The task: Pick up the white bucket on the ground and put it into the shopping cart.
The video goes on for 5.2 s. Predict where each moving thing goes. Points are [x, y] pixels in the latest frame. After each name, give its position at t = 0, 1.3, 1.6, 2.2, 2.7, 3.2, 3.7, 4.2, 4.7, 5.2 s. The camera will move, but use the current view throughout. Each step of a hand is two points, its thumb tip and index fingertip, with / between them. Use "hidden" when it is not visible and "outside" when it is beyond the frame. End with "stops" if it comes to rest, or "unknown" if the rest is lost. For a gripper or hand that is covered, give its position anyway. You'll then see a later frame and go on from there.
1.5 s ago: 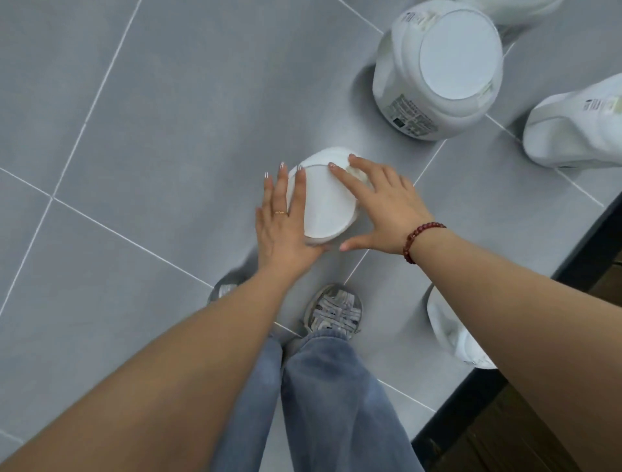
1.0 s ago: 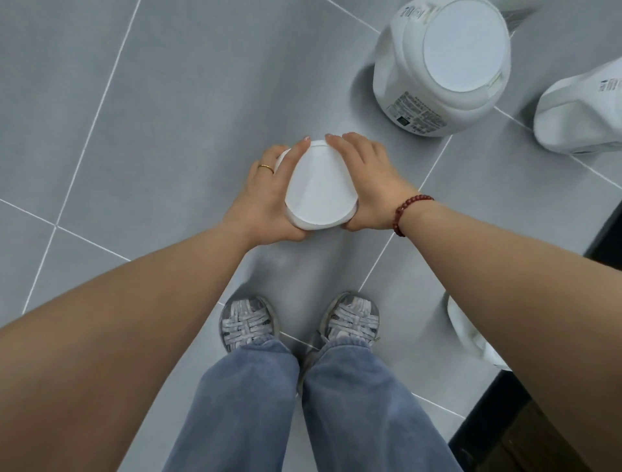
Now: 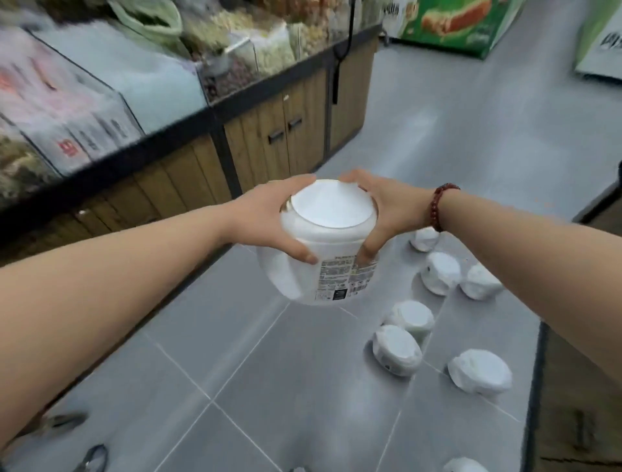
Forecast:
white plastic bucket: [323, 240] hidden outside outside outside outside outside outside hidden hidden

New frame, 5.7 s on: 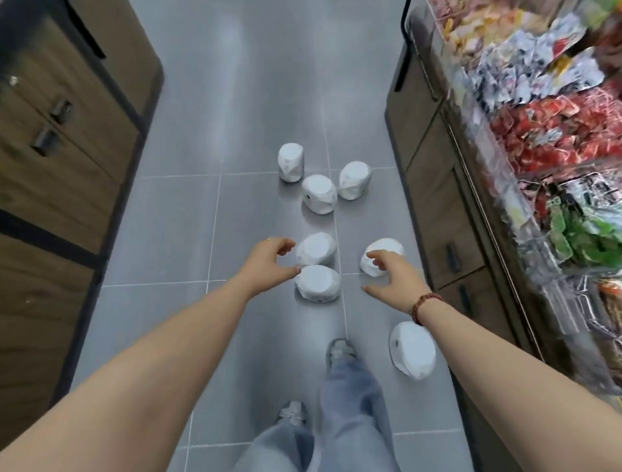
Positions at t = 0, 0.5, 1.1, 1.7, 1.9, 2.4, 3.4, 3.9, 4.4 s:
white plastic bucket: [318, 283] [318, 283] [318, 283] [319, 281] [320, 272] [316, 175] hidden hidden hidden
left hand: [300, 270]/[292, 245] [304, 272]/[296, 258] [303, 291]/[300, 267] [313, 288]/[311, 269] [311, 284]/[306, 257] [298, 192]/[293, 150] unknown
right hand: [362, 287]/[369, 256] [355, 275]/[357, 254] [327, 296]/[332, 265] [330, 292]/[328, 267] [333, 285]/[328, 258] [340, 191]/[326, 144] unknown

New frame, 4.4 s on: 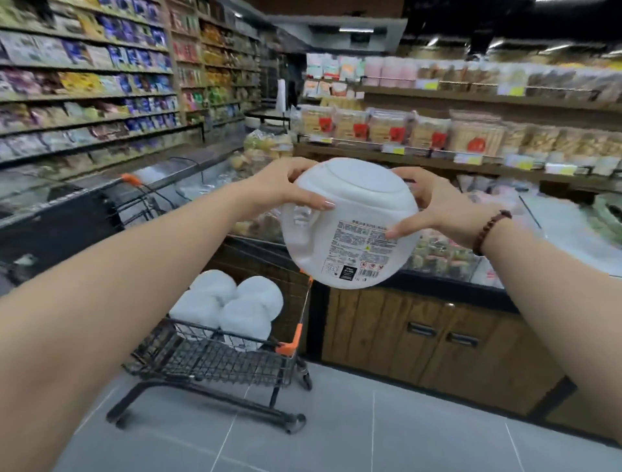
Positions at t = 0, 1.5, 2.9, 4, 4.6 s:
white plastic bucket: [351, 223] [167, 287] [168, 319] hidden hidden
left hand: [332, 205]/[334, 179] [151, 298]/[169, 278] [149, 334]/[166, 318] [408, 275]/[438, 250] outside
right hand: [388, 237]/[383, 179] [174, 304]/[192, 277] [170, 336]/[191, 307] [422, 299]/[492, 292] unknown

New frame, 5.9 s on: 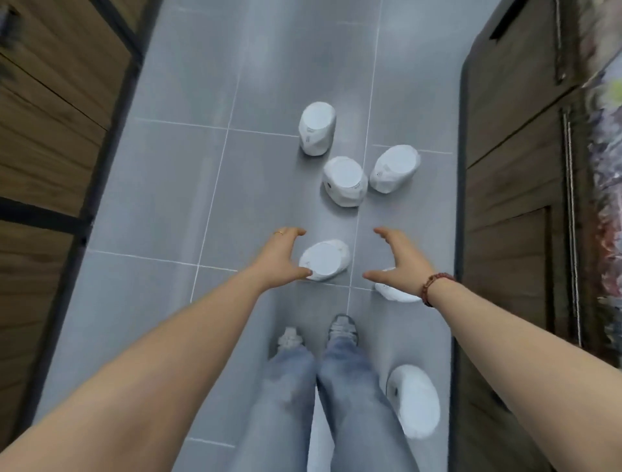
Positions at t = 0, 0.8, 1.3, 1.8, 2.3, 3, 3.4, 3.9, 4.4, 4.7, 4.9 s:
white plastic bucket: [325, 260] [323, 261] [324, 262] [311, 225] outside hidden hidden hidden hidden hidden hidden
left hand: [311, 272]/[301, 232] [318, 278]/[303, 248] [322, 279]/[304, 248] [305, 252]/[289, 200] outside unknown
right hand: [363, 275]/[374, 230] [333, 276]/[331, 237] [333, 274]/[327, 240] [329, 244]/[318, 192] outside unknown

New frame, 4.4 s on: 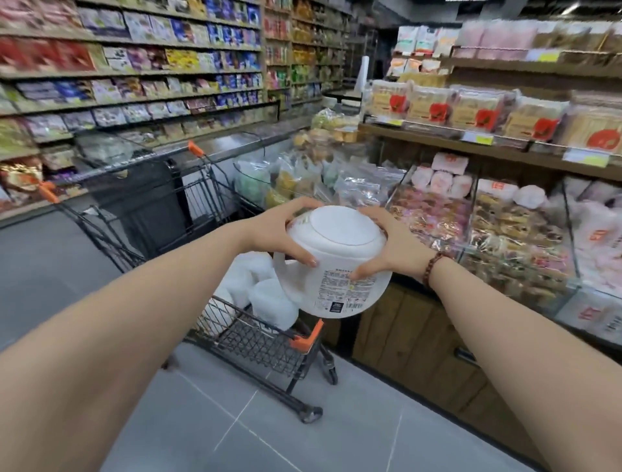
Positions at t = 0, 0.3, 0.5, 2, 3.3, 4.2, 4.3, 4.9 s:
white plastic bucket: [332, 261] [302, 246] [284, 253] [248, 295] [243, 302] hidden hidden hidden
left hand: [316, 260]/[325, 210] [289, 256]/[295, 217] [271, 263]/[280, 229] [233, 308]/[257, 287] [250, 286]/[260, 281] [521, 468]/[573, 465] outside unknown
right hand: [353, 274]/[356, 215] [313, 260]/[317, 220] [291, 266]/[298, 230] [244, 312]/[267, 288] [263, 292]/[277, 291] outside outside unknown

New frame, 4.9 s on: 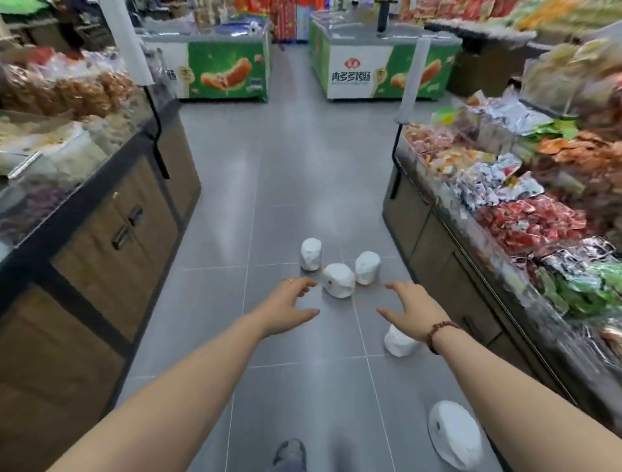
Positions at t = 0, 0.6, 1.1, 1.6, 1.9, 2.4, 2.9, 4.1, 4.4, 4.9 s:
white plastic bucket: [338, 280] [338, 280] [338, 280] [338, 280] [336, 278] [336, 281] [335, 280] [315, 146] [300, 80] [259, 67]
left hand: [317, 312]/[314, 285] [325, 231]/[324, 221] [339, 221]/[334, 215] [338, 262]/[328, 257] [344, 272]/[328, 269] [344, 273]/[329, 261] [342, 278]/[324, 262] [317, 140]/[313, 117] [304, 76]/[294, 42] [268, 48]/[238, 16]
right hand: [378, 307]/[384, 282] [370, 236]/[377, 227] [371, 216]/[373, 211] [351, 251]/[351, 245] [338, 263]/[338, 256] [333, 265]/[339, 259] [341, 278]/[328, 259] [321, 140]/[316, 122] [311, 70]/[301, 52] [266, 39]/[245, 21]

